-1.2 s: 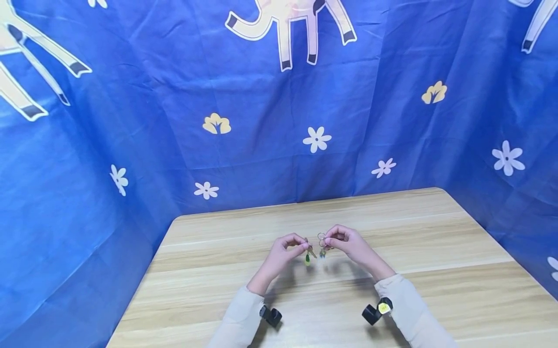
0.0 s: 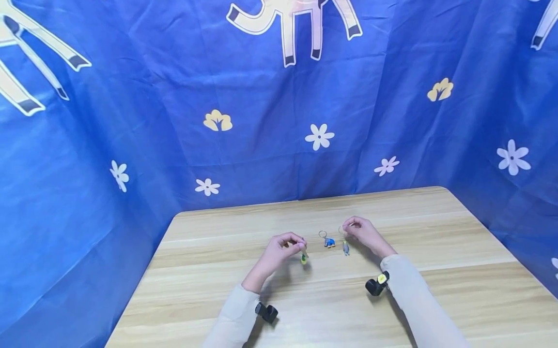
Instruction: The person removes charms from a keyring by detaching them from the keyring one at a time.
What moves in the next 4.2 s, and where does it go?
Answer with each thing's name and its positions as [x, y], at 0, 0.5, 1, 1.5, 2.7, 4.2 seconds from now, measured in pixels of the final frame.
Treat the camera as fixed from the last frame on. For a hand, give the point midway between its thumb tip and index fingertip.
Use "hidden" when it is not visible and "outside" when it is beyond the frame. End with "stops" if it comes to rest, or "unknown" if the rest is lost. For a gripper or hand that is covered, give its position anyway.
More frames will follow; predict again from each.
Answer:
green and yellow charm with ring: [304, 259] [302, 258] [303, 260] [313, 263] [312, 271] [327, 262]
left hand: [291, 246] [286, 246] [287, 247] [293, 251] [295, 255] [295, 259]
right hand: [331, 229] [328, 227] [336, 220] [339, 224] [299, 261] [303, 248]

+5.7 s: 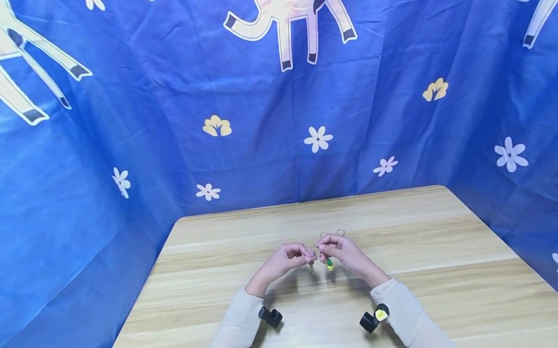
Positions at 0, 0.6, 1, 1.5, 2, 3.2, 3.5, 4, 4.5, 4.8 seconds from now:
metal key on a keyring: [312, 261] [312, 256] [311, 253] [311, 256] [311, 257] [310, 259] [311, 258] [309, 259] [312, 256] [309, 250]
left hand: [297, 262] [296, 255] [296, 254] [295, 257] [294, 258] [297, 258] [297, 258] [298, 258] [296, 251] [296, 248]

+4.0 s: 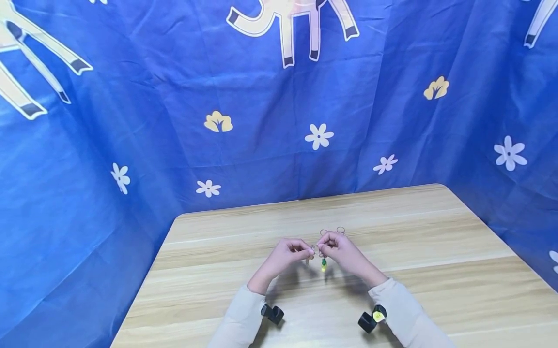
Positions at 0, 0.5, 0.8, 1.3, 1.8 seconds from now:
green and yellow charm with ring: [323, 264] [324, 260] [331, 255] [325, 251] [320, 246]
metal key on a keyring: [310, 255] [312, 252] [310, 247] [303, 248] [303, 245]
left hand: [299, 255] [297, 248] [297, 244] [287, 241] [288, 237]
right hand: [303, 249] [306, 244] [312, 241] [307, 238] [301, 231]

